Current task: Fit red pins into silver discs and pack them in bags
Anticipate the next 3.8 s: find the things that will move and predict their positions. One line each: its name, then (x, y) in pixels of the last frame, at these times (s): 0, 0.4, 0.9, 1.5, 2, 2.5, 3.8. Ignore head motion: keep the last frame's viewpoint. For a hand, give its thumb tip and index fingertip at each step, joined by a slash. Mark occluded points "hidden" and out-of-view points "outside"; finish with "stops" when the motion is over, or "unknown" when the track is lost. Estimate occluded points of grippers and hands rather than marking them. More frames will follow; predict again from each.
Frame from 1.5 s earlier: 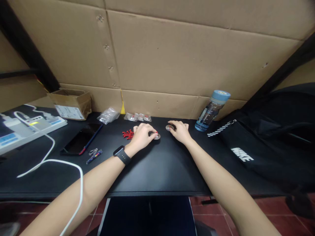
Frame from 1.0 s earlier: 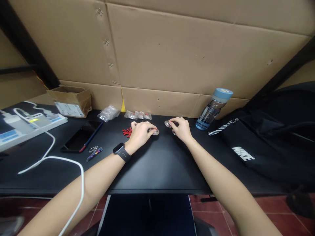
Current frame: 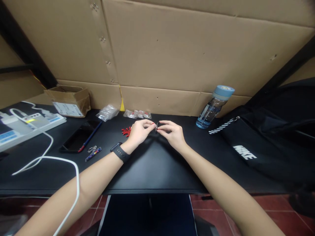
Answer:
silver disc with red pin: (157, 127) (156, 132) (156, 132) (156, 133) (163, 125) (170, 122) (161, 139)
silver disc with red pin: (157, 127) (157, 132) (157, 132) (157, 133) (164, 125) (172, 122) (162, 139)
small clear plastic bag: hidden hidden hidden (106, 113) (132, 102) (161, 130) (156, 130)
small clear plastic bag: hidden hidden hidden hidden (89, 103) (91, 120) (91, 120)
left hand: (156, 125)/(154, 126) (155, 131)/(155, 132) (145, 118)/(145, 121) (104, 117)/(104, 116) (131, 111)/(134, 110) (158, 144)/(161, 137) (156, 136)/(156, 134)
right hand: (157, 130)/(157, 130) (156, 135)/(156, 128) (153, 137)/(154, 128) (154, 139)/(154, 130) (161, 130)/(162, 122) (170, 125)/(170, 117) (160, 142)/(160, 140)

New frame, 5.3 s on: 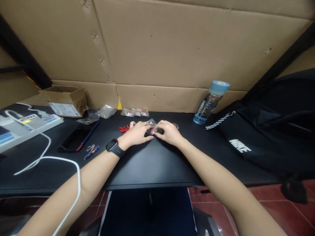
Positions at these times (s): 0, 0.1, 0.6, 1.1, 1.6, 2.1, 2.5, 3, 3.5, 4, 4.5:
silver disc with red pin: (153, 132) (152, 130) (158, 127) (155, 127) (154, 128) hidden hidden hidden hidden hidden hidden
silver disc with red pin: (154, 132) (153, 130) (158, 127) (155, 127) (155, 128) hidden hidden hidden hidden hidden hidden
small clear plastic bag: (151, 126) (151, 125) (156, 128) (154, 131) (154, 129) (155, 129) (155, 131) (153, 128) (151, 113) (155, 114) (155, 114)
small clear plastic bag: (88, 119) (88, 119) (88, 119) (88, 119) (88, 119) (88, 119) (88, 119) (88, 119) (88, 119) (90, 116) (93, 114)
silver disc: hidden hidden hidden hidden hidden hidden hidden hidden hidden (177, 118) (173, 126)
left hand: (153, 136)/(153, 129) (153, 136)/(153, 129) (154, 137)/(157, 128) (145, 128)/(153, 127) (149, 129)/(148, 129) (151, 127)/(148, 131) (145, 129)/(156, 127) (141, 129)/(149, 127) (98, 116)/(90, 110) (100, 118)/(94, 120) (100, 115)/(98, 119)
right hand: (155, 133)/(154, 131) (154, 132)/(154, 130) (155, 128)/(160, 127) (166, 133)/(161, 128) (159, 131)/(160, 132) (161, 130)/(160, 123) (163, 131)/(156, 130) (158, 130)/(155, 129) (157, 116)/(154, 114) (174, 118)/(172, 115) (174, 130)/(171, 126)

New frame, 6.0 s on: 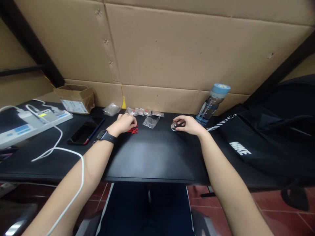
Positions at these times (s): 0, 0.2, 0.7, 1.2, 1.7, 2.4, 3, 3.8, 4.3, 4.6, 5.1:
small clear plastic bag: (151, 122) (151, 122) (151, 122) (151, 122) (151, 122) (151, 122) (151, 122) (150, 122) (159, 126) (159, 126) (155, 123)
silver disc: (174, 125) (173, 121) (161, 123) (160, 122) (159, 124) (158, 125) (155, 125) (165, 122) (172, 119) (170, 123) (171, 124)
red pin: hidden (139, 117) (159, 123) (159, 123) (159, 125) (159, 125) (158, 125) (168, 121) (175, 118) (173, 121) (174, 123)
left hand: (134, 124)/(134, 126) (138, 118)/(138, 119) (159, 124)/(159, 124) (158, 123)/(159, 125) (158, 124)/(159, 125) (157, 124)/(157, 126) (158, 131)/(161, 119) (150, 129)/(153, 115) (157, 135)/(161, 130) (158, 136)/(162, 132) (155, 133)/(156, 127)
right hand: (176, 130)/(173, 122) (172, 128)/(170, 117) (161, 129)/(160, 118) (159, 129)/(160, 118) (160, 120)/(159, 122) (160, 121)/(161, 123) (159, 122)/(160, 124) (170, 120)/(169, 121) (177, 118)/(176, 118) (174, 122)/(173, 122) (175, 122)/(175, 123)

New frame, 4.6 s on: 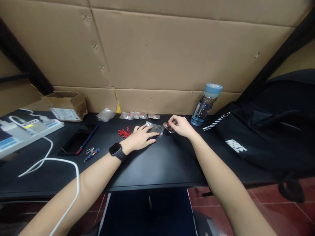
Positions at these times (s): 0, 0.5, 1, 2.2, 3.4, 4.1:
small clear plastic bag: (155, 128) (151, 126) (151, 127) (145, 124) stops
silver disc: (166, 125) (168, 126) (174, 122) hidden hidden (175, 124)
red pin: (169, 123) (170, 124) hidden hidden hidden (175, 123)
silver disc: hidden hidden hidden (167, 124) (156, 127) (152, 125)
red pin: hidden hidden hidden (129, 130) (155, 127) (152, 125)
left hand: (155, 139)/(159, 134) (151, 136)/(152, 130) (151, 136)/(152, 131) (127, 129)/(129, 129) (155, 127)/(154, 129) (151, 126)/(152, 125)
right hand: (170, 124)/(169, 124) (171, 124)/(171, 125) (174, 124)/(172, 120) (168, 130)/(165, 123) (157, 135)/(154, 122) (151, 132)/(153, 119)

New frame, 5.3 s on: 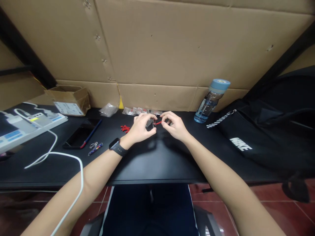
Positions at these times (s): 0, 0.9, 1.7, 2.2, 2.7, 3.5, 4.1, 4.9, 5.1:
silver disc: hidden (178, 121) (163, 122) (167, 114) (162, 117) (158, 127) stops
red pin: hidden (180, 119) (165, 122) (170, 114) (164, 117) (160, 127) stops
silver disc: (154, 123) (156, 133) (157, 125) (158, 117) (161, 117) (157, 127) stops
red pin: (158, 123) (155, 130) (155, 123) (155, 117) (159, 117) (156, 127) stops
left hand: (155, 128)/(157, 120) (154, 129)/(156, 128) (154, 123)/(157, 122) (154, 121)/(156, 114) (159, 123)/(159, 115) (157, 129)/(158, 126) stops
right hand: (162, 122)/(163, 124) (180, 120)/(178, 120) (166, 121)/(164, 123) (169, 113)/(169, 115) (163, 118)/(163, 119) (160, 129)/(159, 125) (157, 132)/(157, 124) stops

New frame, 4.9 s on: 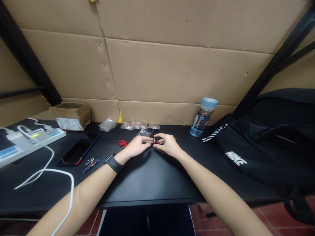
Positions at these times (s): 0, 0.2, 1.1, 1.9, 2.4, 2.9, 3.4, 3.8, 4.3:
small clear plastic bag: (145, 132) (145, 132) (146, 134) (151, 142) stops
silver disc: (154, 141) (155, 141) (155, 141) (162, 144) (160, 146) (159, 146) (156, 146) stops
red pin: (157, 142) (157, 142) (158, 141) (164, 142) (161, 145) (161, 144) (158, 144) hidden hidden
silver disc: (154, 141) (154, 141) (154, 141) (161, 145) (159, 147) (158, 146) (155, 147) stops
red pin: (152, 140) (152, 141) (151, 141) (161, 143) (158, 144) (157, 144) (154, 144) stops
left hand: (153, 144)/(155, 141) (153, 145)/(156, 142) (146, 139)/(146, 131) (148, 157)/(157, 151) (148, 159)/(156, 152) (148, 159)/(157, 152) (148, 160)/(157, 153) stops
right hand: (153, 147)/(153, 138) (154, 146)/(154, 138) (154, 147)/(154, 140) (162, 147)/(159, 144) (160, 150)/(157, 147) (158, 150)/(156, 147) (158, 150)/(152, 143) (159, 151)/(149, 148) (156, 150)/(153, 145)

